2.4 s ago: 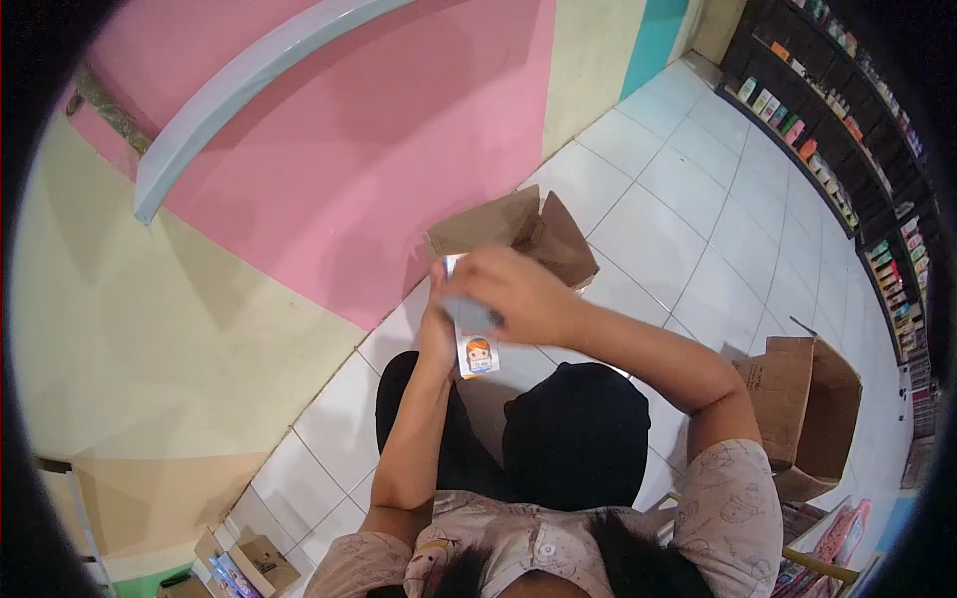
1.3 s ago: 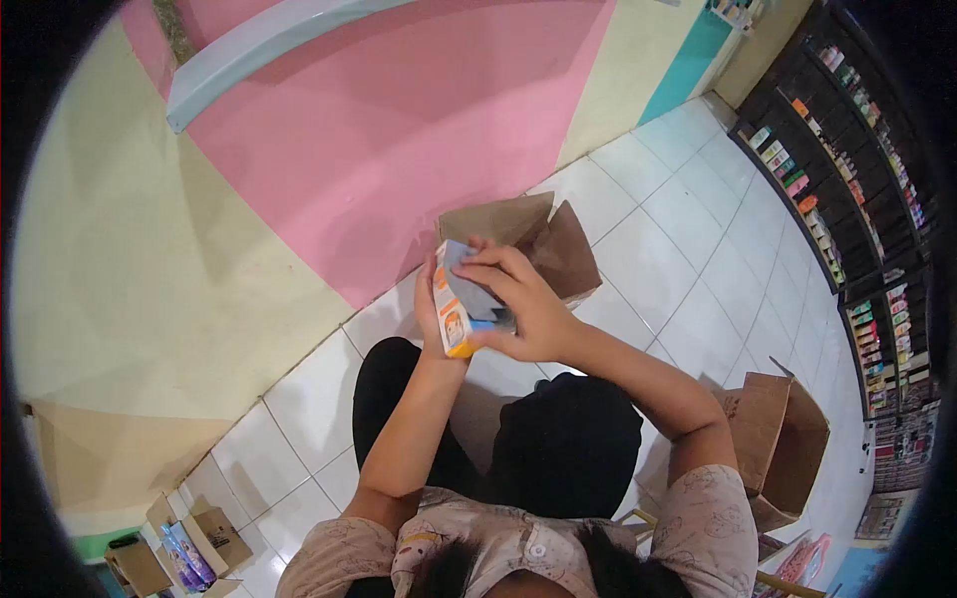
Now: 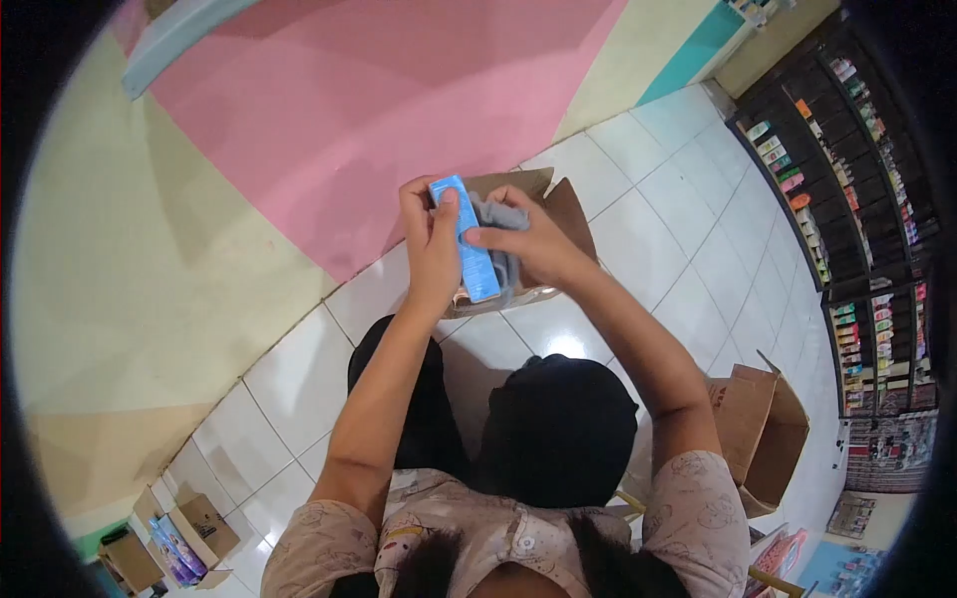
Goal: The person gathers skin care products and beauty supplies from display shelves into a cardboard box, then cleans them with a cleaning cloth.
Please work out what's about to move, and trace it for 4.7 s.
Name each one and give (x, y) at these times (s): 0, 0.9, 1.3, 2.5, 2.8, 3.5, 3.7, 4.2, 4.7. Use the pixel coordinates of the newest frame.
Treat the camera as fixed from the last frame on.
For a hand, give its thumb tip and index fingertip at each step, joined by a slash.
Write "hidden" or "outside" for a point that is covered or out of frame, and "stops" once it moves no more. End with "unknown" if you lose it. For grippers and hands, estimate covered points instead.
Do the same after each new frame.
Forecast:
gray cleaning cloth: (504, 239) (478, 269) (491, 258) (653, 212) (729, 137) (537, 237) (571, 197) (561, 195) (526, 233)
white, orange and blue carton: (465, 239) (476, 281) (482, 274) stops
pink and white carton: hidden hidden hidden outside (746, 60) (544, 182) (561, 191) (534, 190) (505, 221)
left hand: (452, 192)/(444, 184) (450, 262)/(433, 235) (452, 260)/(436, 236) outside (694, 88)/(676, 20) (475, 173)/(532, 175) (522, 200)/(531, 173) (491, 167)/(524, 178) (480, 194)/(476, 204)
right hand: (472, 236)/(483, 213) (474, 280)/(483, 254) (480, 273)/(484, 253) (666, 189)/(641, 182) (726, 125)/(734, 113) (547, 248)/(540, 213) (568, 210)/(567, 173) (556, 204)/(559, 172) (506, 222)/(497, 220)

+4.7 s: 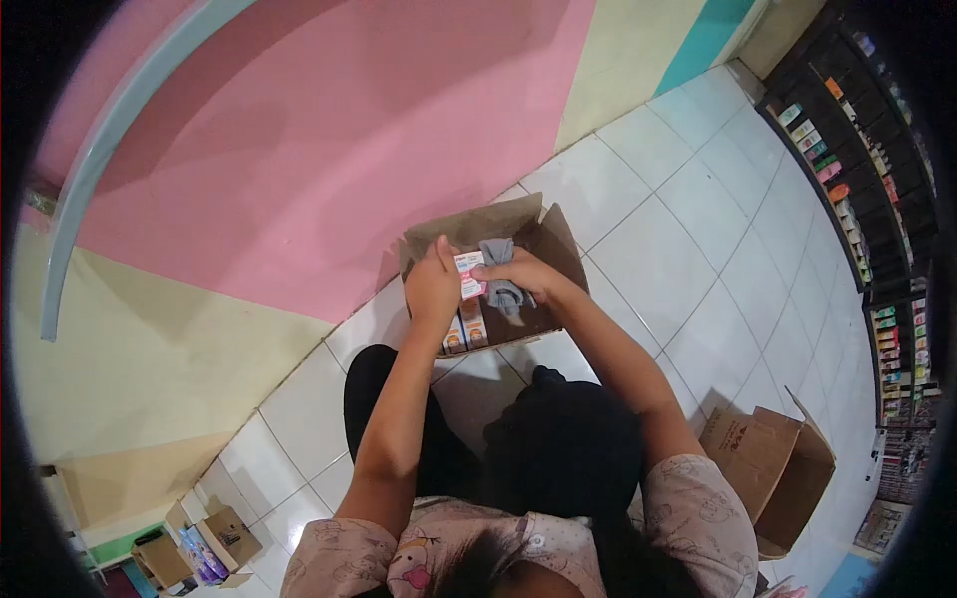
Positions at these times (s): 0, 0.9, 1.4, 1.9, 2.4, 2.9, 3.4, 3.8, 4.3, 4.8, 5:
gray cleaning cloth: (502, 280) (489, 263) outside outside (488, 319) (609, 489) (455, 448) (490, 472) (592, 315) (515, 357) (501, 351)
pink and white carton: outside outside outside hidden (392, 199) (352, 274) (384, 370) (390, 372) (339, 306) (429, 273) (439, 249)
left hand: (445, 242)/(448, 250) (426, 287)/(422, 247) (440, 237)/(436, 200) (459, 237)/(461, 195) (215, 190)/(420, 50) (437, 456)/(355, 116) (474, 469)/(401, 283) (369, 501)/(376, 255) (221, 279)/(359, 201) (298, 268)/(432, 207) (320, 234)/(439, 186)
right hand: (475, 272)/(472, 265) (470, 264)/(489, 253) outside unknown

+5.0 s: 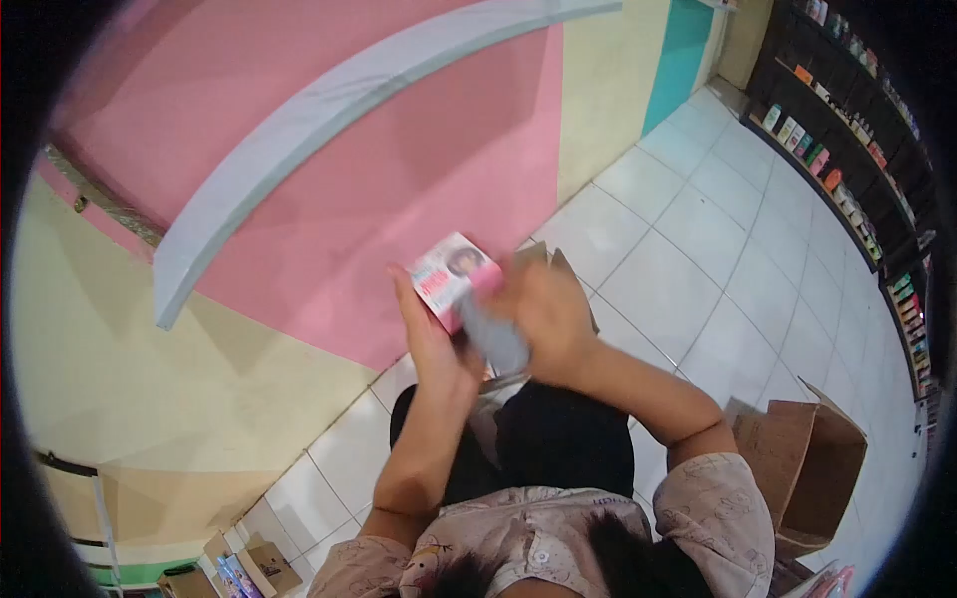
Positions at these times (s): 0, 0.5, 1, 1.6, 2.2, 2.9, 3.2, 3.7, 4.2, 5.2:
gray cleaning cloth: (495, 335) (533, 306) (508, 310) (537, 299) (530, 296) (613, 262) (640, 255) (641, 262) (608, 251) (543, 310)
pink and white carton: (455, 280) (511, 300) (520, 303) (528, 306) (513, 306) (521, 306) stops
left hand: (382, 273)/(451, 241) (457, 323)/(445, 307) (461, 360)/(461, 345) stops
right hand: (488, 329)/(484, 302) (513, 303)/(520, 299) (495, 315)/(514, 309) (527, 303)/(539, 291) (525, 302)/(535, 286) (614, 247)/(608, 243) (645, 232)/(634, 227) (651, 235)/(641, 233) (616, 212)/(603, 208) (547, 319)/(541, 287)

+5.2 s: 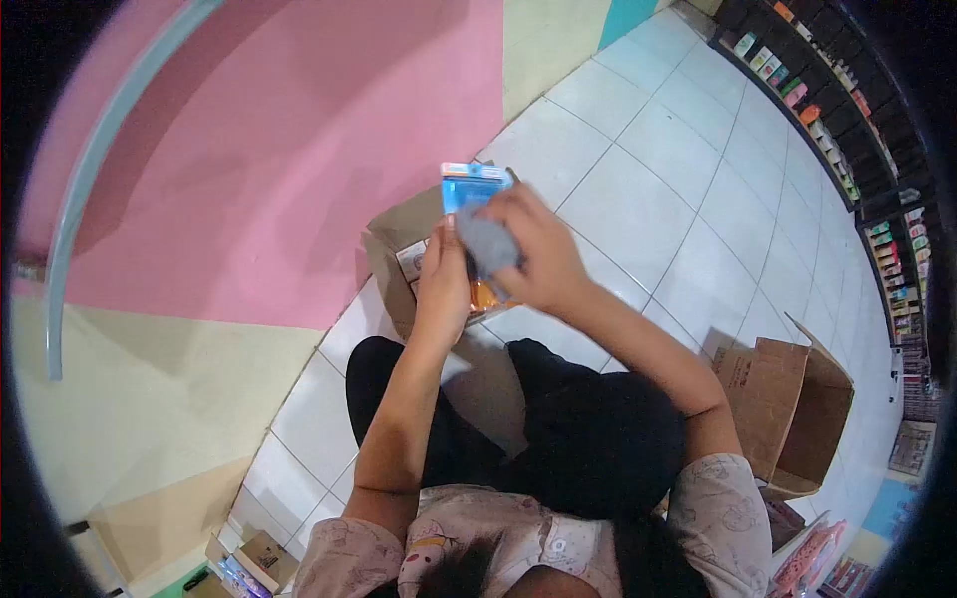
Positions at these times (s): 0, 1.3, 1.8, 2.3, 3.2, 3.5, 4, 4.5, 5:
gray cleaning cloth: (487, 248) (592, 199) (582, 253) stops
blue and orange sunscreen pouch: (477, 217) (485, 281) (474, 284) (465, 233) (484, 278) (483, 275) (478, 274) (470, 270) (471, 258)
left hand: (434, 224)/(459, 222) (481, 277)/(467, 283) (464, 280)/(463, 275) (453, 251)/(459, 248) (454, 336)/(460, 327) stops
right hand: (495, 258)/(483, 217) (592, 185)/(599, 183) (583, 240)/(604, 230) (473, 248)/(484, 219) (478, 293)/(495, 285) (485, 292)/(498, 282) (491, 271)/(483, 263) (493, 275)/(473, 256) (467, 300)/(468, 286)

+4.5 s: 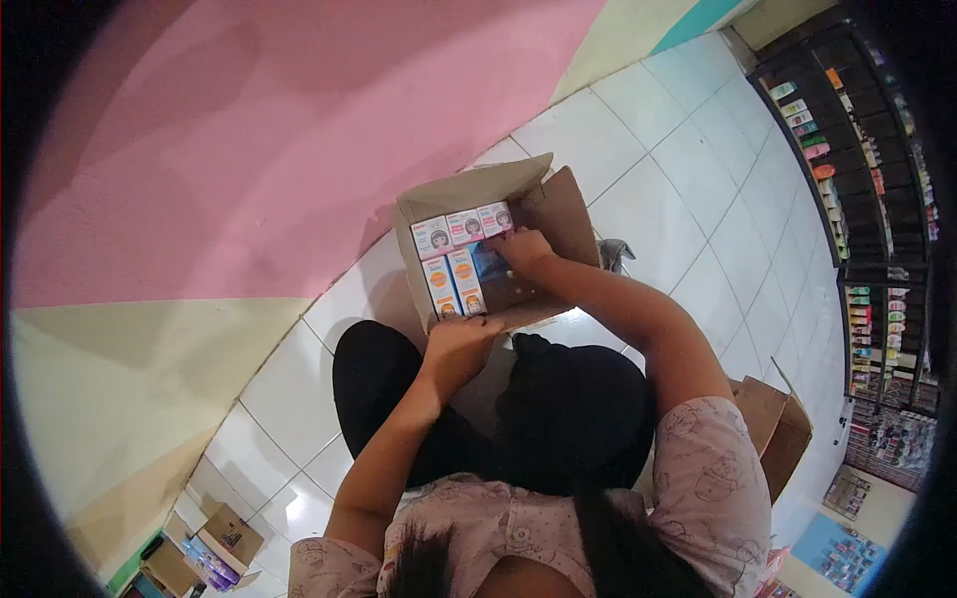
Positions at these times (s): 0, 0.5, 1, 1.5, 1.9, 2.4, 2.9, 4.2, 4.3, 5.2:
blue and orange sunscreen pouch: hidden hidden hidden hidden hidden hidden hidden (396, 178) (406, 177) (424, 175)
blue and orange sunscreen pouch: hidden hidden hidden hidden hidden hidden hidden (348, 238) (356, 238) (369, 234)
left hand: (483, 336)/(491, 325) (486, 333)/(492, 325) (735, 420)/(822, 328) unknown
right hand: (515, 268)/(496, 243) (486, 292)/(487, 275) unknown

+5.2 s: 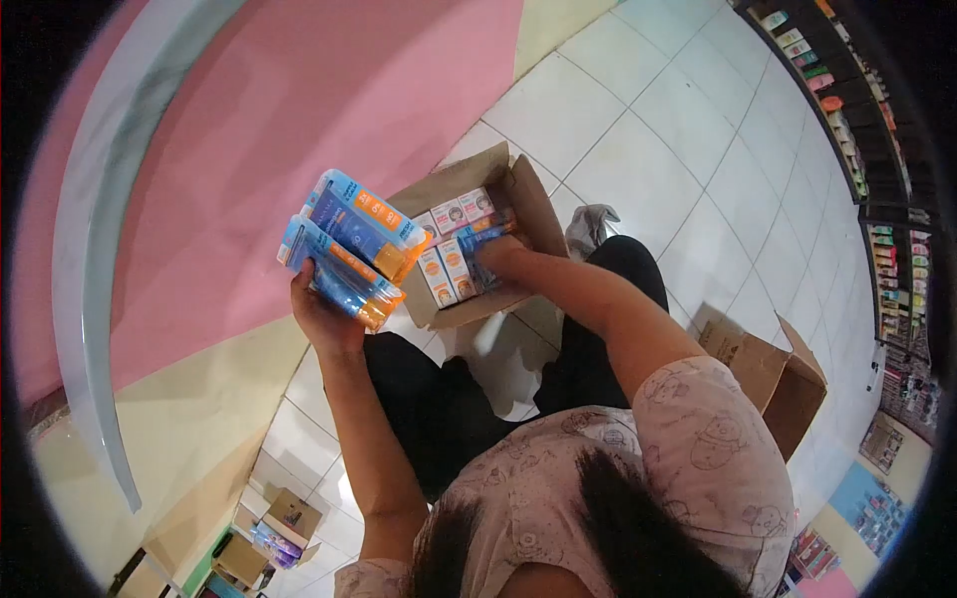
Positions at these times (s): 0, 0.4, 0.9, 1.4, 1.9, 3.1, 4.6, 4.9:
blue and orange sunscreen pouch: (481, 257) (485, 257) (506, 271) hidden hidden hidden hidden hidden
blue and orange sunscreen pouch: (366, 223) (376, 228) (445, 233) (495, 267) (496, 270) hidden hidden hidden
blue and orange sunscreen pouch: (341, 272) (346, 275) (390, 268) (366, 261) (403, 240) (497, 255) hidden hidden
left hand: (301, 263)/(321, 237) (309, 264)/(327, 239) (384, 254)/(387, 244) (358, 252)/(357, 238) (393, 245)/(387, 237) (400, 245)/(404, 238) unknown
right hand: (500, 270)/(492, 259) (491, 258)/(480, 236) (457, 249)/(447, 217) (509, 263)/(496, 257) (437, 247)/(435, 222) (495, 222)/(493, 205) unknown

